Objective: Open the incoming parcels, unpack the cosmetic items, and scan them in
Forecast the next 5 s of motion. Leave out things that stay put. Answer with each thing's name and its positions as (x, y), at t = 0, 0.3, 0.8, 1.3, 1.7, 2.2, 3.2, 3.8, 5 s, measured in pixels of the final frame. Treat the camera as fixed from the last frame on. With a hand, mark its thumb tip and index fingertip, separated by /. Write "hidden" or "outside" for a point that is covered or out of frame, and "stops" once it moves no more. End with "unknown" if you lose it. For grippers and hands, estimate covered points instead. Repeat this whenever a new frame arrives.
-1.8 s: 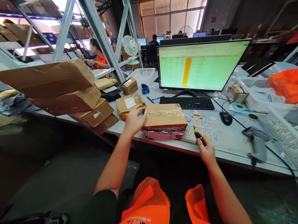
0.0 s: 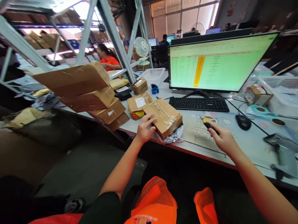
brown cardboard parcel box: (163, 118) (167, 119) (180, 121) (178, 121) (181, 123) (184, 122) (179, 121) (180, 121) (186, 127)
black and yellow utility knife: (209, 126) (200, 129) (176, 125) (169, 123) (198, 119) (257, 119) (239, 139) stops
left hand: (157, 127)/(157, 117) (156, 119)/(152, 110) (175, 136)/(171, 127) (174, 136)/(171, 129) (174, 136)/(171, 129) (173, 134)/(171, 127) (177, 103)/(172, 105) (179, 104)/(174, 105) (182, 138)/(179, 131)
right hand: (210, 127)/(208, 121) (204, 133)/(199, 124) (179, 125)/(178, 125) (173, 125)/(176, 126) (203, 120)/(205, 123) (246, 123)/(249, 125) (188, 131)/(189, 116) (181, 134)/(185, 123) (193, 133)/(191, 132)

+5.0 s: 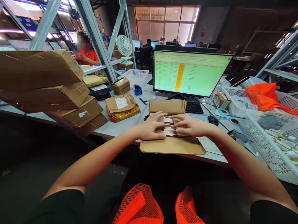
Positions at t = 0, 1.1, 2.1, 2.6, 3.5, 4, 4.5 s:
brown cardboard parcel box: (169, 128) (159, 123) (150, 128) (144, 131) (146, 133) (149, 135) (151, 136)
clear oval pouch with beige trim: (169, 122) (153, 116) (151, 119) hidden hidden (185, 134) (185, 134)
clear oval pouch with beige trim: (169, 131) (169, 131) (169, 131) (169, 131) (145, 128) (190, 121) (185, 127)
small bottle with white cap: hidden (127, 140) (127, 140) (127, 140) (127, 140) (127, 140) (136, 145)
left hand: (166, 140)/(163, 133) (140, 125)/(140, 117) (121, 134)/(124, 124) (109, 144)/(114, 135) (118, 145)/(117, 136) unknown
right hand: (176, 133)/(173, 133) (155, 126)/(152, 114) (159, 127)/(154, 121) unknown

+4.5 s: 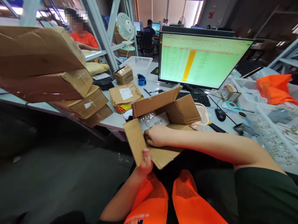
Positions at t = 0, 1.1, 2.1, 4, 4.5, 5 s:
brown cardboard parcel box: (161, 128) (170, 126) (103, 158) (118, 165) (126, 169) hidden
small bottle with white cap: (147, 135) (151, 132) hidden (156, 113) stops
white card with black characters: (157, 122) (157, 122) (157, 122) (104, 174) (124, 181) (124, 176)
left hand: (150, 150)/(144, 140) (150, 141)/(145, 135) (64, 214)/(71, 200) (82, 193)/(84, 184) (90, 195)/(88, 185) unknown
right hand: (147, 142)/(147, 138) (145, 140)/(150, 131) unknown

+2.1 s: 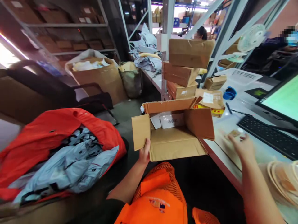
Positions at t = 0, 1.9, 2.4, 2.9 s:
brown cardboard parcel box: (172, 129) (171, 141) (175, 150) hidden
white card with black characters: (171, 120) (172, 138) (176, 154) (175, 152)
left hand: (148, 138)/(147, 135) (153, 136)/(151, 133) (155, 142)/(152, 136) unknown

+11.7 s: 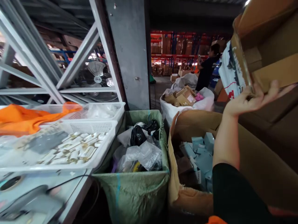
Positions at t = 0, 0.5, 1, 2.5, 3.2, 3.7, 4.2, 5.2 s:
brown cardboard parcel box: (265, 50) (203, 90) hidden hidden hidden hidden hidden hidden
gray handheld barcode scanner: hidden hidden (19, 222) hidden hidden hidden outside outside
right hand: (248, 86)/(248, 82) (188, 98)/(188, 101) (137, 148)/(136, 145) unknown

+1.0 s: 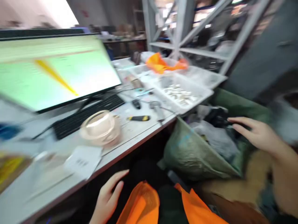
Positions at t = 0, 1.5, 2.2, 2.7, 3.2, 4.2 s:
printed label packet: hidden (75, 194) (102, 164) (93, 163) (79, 169) (79, 167)
gray handheld barcode scanner: (157, 110) hidden (102, 198) (118, 172) (144, 122) (149, 108)
left hand: (120, 182)/(125, 175) (49, 204)/(60, 198) (99, 168)/(82, 164) (96, 166)/(72, 162) (77, 164)/(49, 165) (51, 188)/(52, 183)

